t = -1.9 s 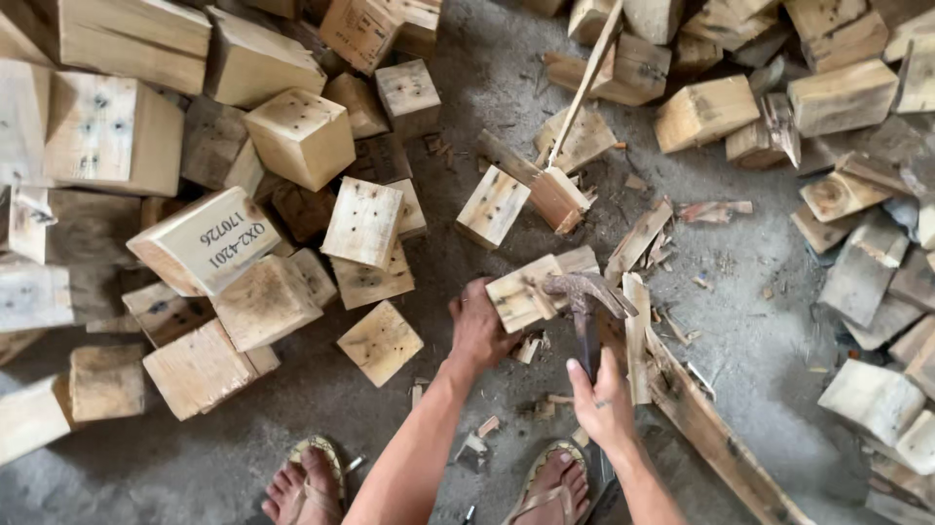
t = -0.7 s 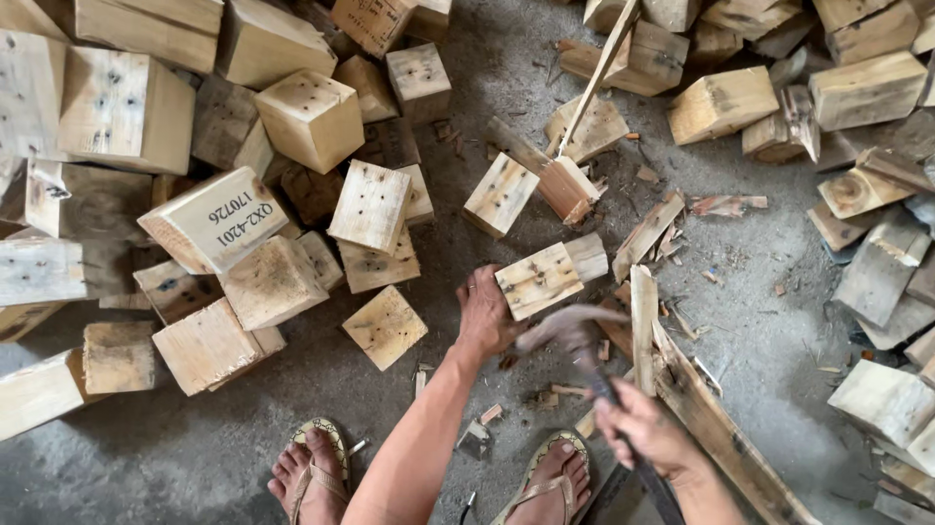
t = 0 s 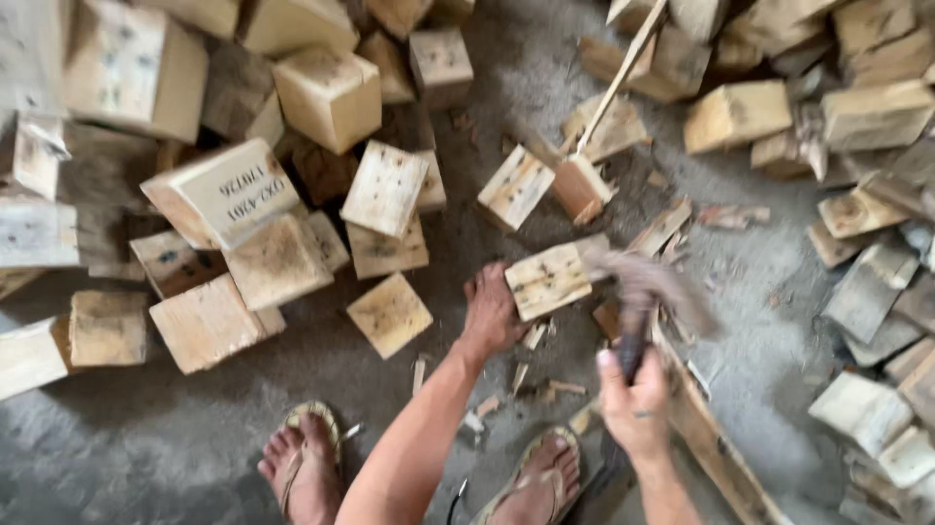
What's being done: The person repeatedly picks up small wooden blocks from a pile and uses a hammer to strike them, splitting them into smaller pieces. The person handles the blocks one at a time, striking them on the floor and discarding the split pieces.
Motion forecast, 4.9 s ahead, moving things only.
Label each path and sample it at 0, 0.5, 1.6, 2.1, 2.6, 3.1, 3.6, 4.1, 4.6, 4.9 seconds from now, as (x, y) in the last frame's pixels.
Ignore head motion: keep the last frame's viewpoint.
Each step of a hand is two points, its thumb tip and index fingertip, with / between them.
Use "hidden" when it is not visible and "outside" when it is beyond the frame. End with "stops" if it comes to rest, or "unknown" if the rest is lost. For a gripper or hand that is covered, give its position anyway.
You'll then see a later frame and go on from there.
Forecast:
claw hammer: (634, 318) (612, 325) (714, 340) (700, 351) (604, 354) (554, 418) (555, 412) (550, 407) (554, 412) (747, 360)
pale wooden block with knot and nails: (548, 281) (544, 283) (547, 282) (549, 279) (545, 281) (539, 286) (533, 305) (509, 307) (540, 265) (538, 266)
thin grey wooden slat: (592, 255) (594, 254) (596, 263) (595, 257) (595, 256) (586, 256) (567, 248) (528, 239) (450, 277) (450, 276)
left hand: (537, 319)/(507, 260) (535, 317)/(506, 260) (533, 321)/(508, 262) (533, 319)/(508, 260) (538, 335)/(507, 263) (506, 255)/(524, 244) (497, 303)/(548, 271) (483, 287)/(555, 293) (521, 294)/(517, 225) (513, 298)/(507, 239)
right hand: (609, 358)/(622, 354) (587, 361)/(600, 363) (637, 354)/(649, 349) (625, 356)/(634, 367) (581, 379)/(591, 386) (532, 440)/(536, 435) (532, 434)/(535, 439) (527, 436)/(529, 439) (539, 429)/(540, 432) (689, 392)/(688, 381)

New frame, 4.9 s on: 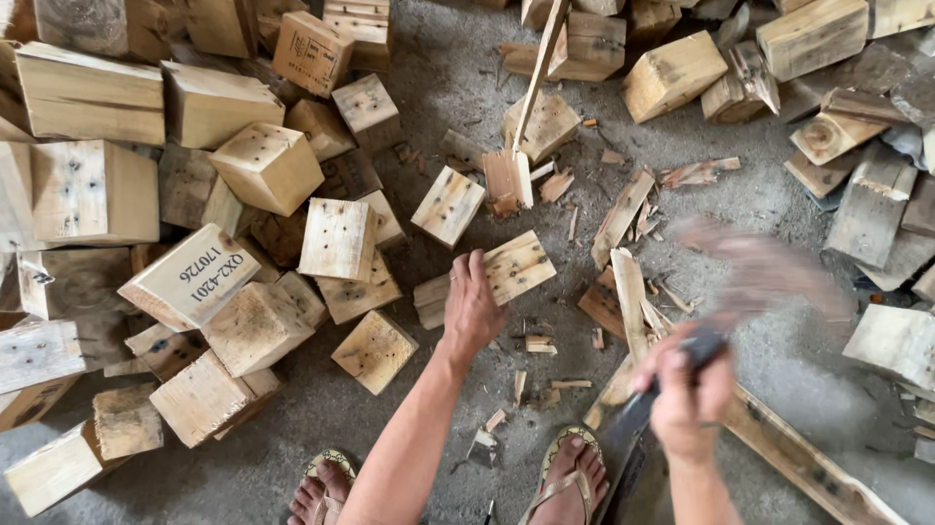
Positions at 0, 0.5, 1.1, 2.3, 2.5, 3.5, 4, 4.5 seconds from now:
claw hammer: (726, 314) (669, 278) (795, 266) (594, 254) (704, 268) (598, 408) stops
pale wooden block with knot and nails: (516, 268) (520, 265) (527, 266) (536, 263) (538, 265) (515, 266) (491, 268) (488, 275)
thin grey wooden slat: (434, 299) (437, 303) (442, 303) (451, 295) (452, 297) (524, 311) (536, 315) (531, 334)
left hand: (502, 305)/(479, 250) (502, 309)/(484, 250) (506, 309)/(488, 248) (510, 300)/(500, 245) (507, 300)/(498, 244) (490, 262)/(530, 275) (491, 282)/(471, 284) (500, 287)/(446, 271)
right hand: (676, 360)/(675, 348) (639, 317)/(640, 310) (696, 295)/(701, 291) (592, 290)/(607, 286) (629, 292)/(637, 294) (575, 428)/(578, 427) (573, 434)/(578, 430) (585, 430)/(583, 434)

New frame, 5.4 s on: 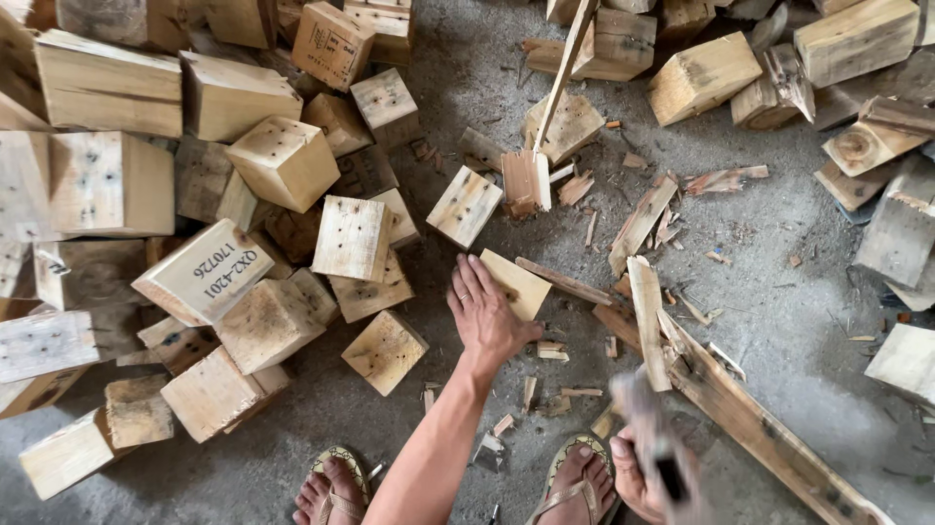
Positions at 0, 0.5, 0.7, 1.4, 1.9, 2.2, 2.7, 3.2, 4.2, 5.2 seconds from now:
claw hammer: (657, 449) (637, 461) (635, 275) (636, 325) (613, 359) (623, 379) (638, 339) (623, 329) (612, 325) (606, 333)
pale wooden block with knot and nails: (513, 286) (517, 281) (520, 283) (506, 297) (532, 277) (539, 325) (539, 285) stops
thin grey wooden slat: (564, 281) (565, 271) (591, 208) stops
left hand: (538, 331)/(469, 253) (528, 325)/(475, 260) (526, 315)/(480, 247) (507, 351)/(461, 268) (551, 333)/(484, 264) (515, 373)/(492, 283) (540, 326)/(498, 271) (546, 326)/(500, 275) stops
right hand: (628, 434)/(630, 432) (638, 401)/(648, 396) (658, 312)/(662, 289) (612, 354)/(619, 350) (588, 388)/(591, 385) (599, 409)/(603, 399) (620, 379)/(629, 374) (609, 371)/(620, 365) (610, 368)/(620, 358) (598, 367)/(612, 361)

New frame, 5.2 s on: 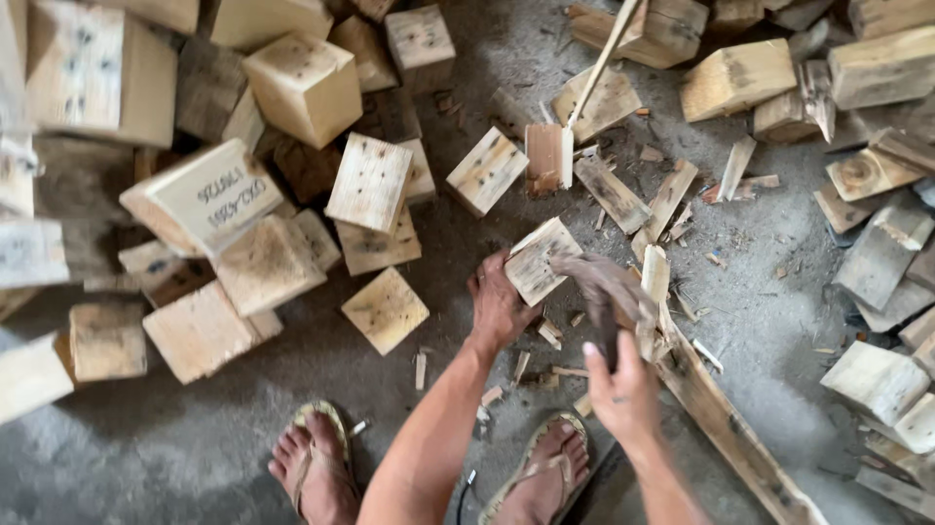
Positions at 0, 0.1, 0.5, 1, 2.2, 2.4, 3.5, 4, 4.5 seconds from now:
claw hammer: (603, 318) (662, 322) (616, 298) (641, 301) (818, 365) (668, 337) hidden hidden hidden
pale wooden block with knot and nails: (544, 261) (547, 260) (544, 259) (547, 258) (548, 258) (546, 258) (487, 220) (205, 62) (240, 120)
left hand: (543, 302)/(508, 244) (542, 303)/(507, 245) (541, 307)/(508, 246) (542, 300)/(510, 242) (543, 306)/(510, 246) (547, 296)/(510, 242) (490, 257)/(427, 206) (311, 154)/(269, 92) (424, 183)/(399, 130)
right hand: (591, 350)/(604, 345) (630, 356)/(643, 348) (598, 335)/(607, 337) (611, 328)/(625, 323) (706, 350)/(719, 344) (602, 310)/(616, 307) unknown

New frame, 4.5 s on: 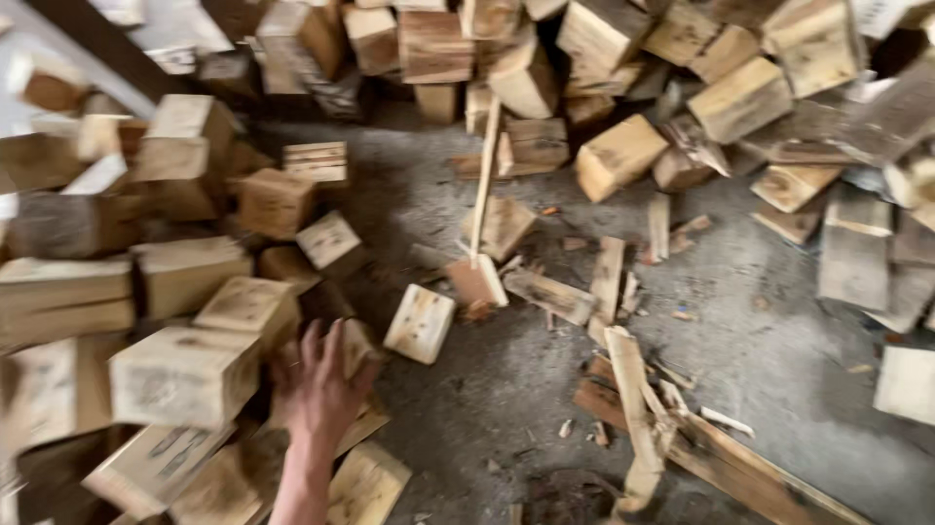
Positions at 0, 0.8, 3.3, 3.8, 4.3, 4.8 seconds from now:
wooden block with dark streaks: (741, 98) (733, 96) hidden hidden hidden (457, 455)
weathered grey wooden block: (894, 117) (894, 117) (894, 117) (875, 141) (694, 287) (559, 325)
left hand: (371, 356)/(335, 319) (352, 373)/(323, 355) unknown
right hand: (599, 513)/(608, 509) (725, 101)/(800, 94) (717, 221)/(749, 204) (874, 156)/(923, 136) (726, 313)/(681, 294) (588, 334)/(570, 325)

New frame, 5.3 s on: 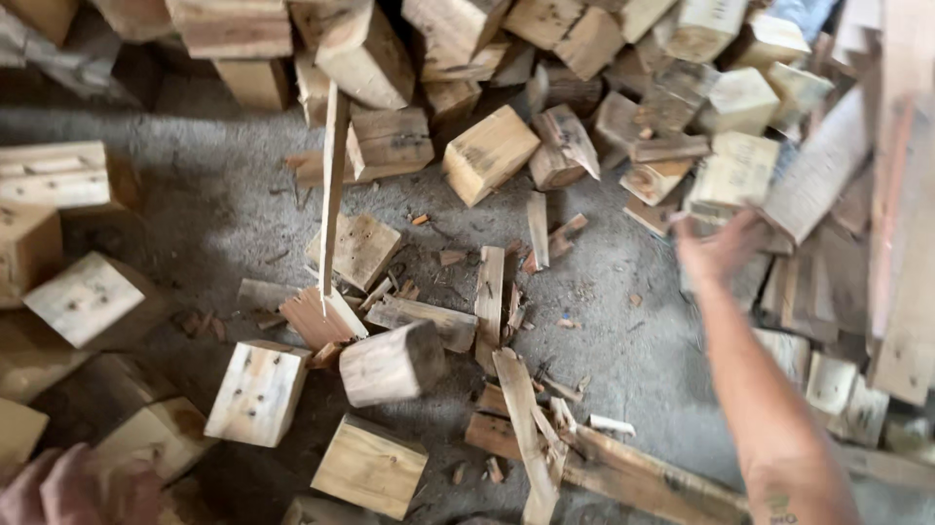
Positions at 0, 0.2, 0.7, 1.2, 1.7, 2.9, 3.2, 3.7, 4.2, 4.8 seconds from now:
claw hammer: hidden hidden outside outside outside outside outside outside outside (449, 507)
wooden block with dark streaks: (329, 515) (329, 515) (329, 515) (307, 428) (289, 431) stops
cream wooden block with stamp: (733, 176) (670, 264) (505, 495) outside outside outside outside outside outside outside
left hand: (132, 448)/(75, 439) (140, 475)/(91, 463) (251, 501)/(212, 470) (303, 465)/(279, 408) outside/(324, 517) (401, 518)/(338, 474) (408, 514)/(332, 471) (411, 511)/(340, 472) (408, 511)/(335, 473) (399, 511)/(335, 467)

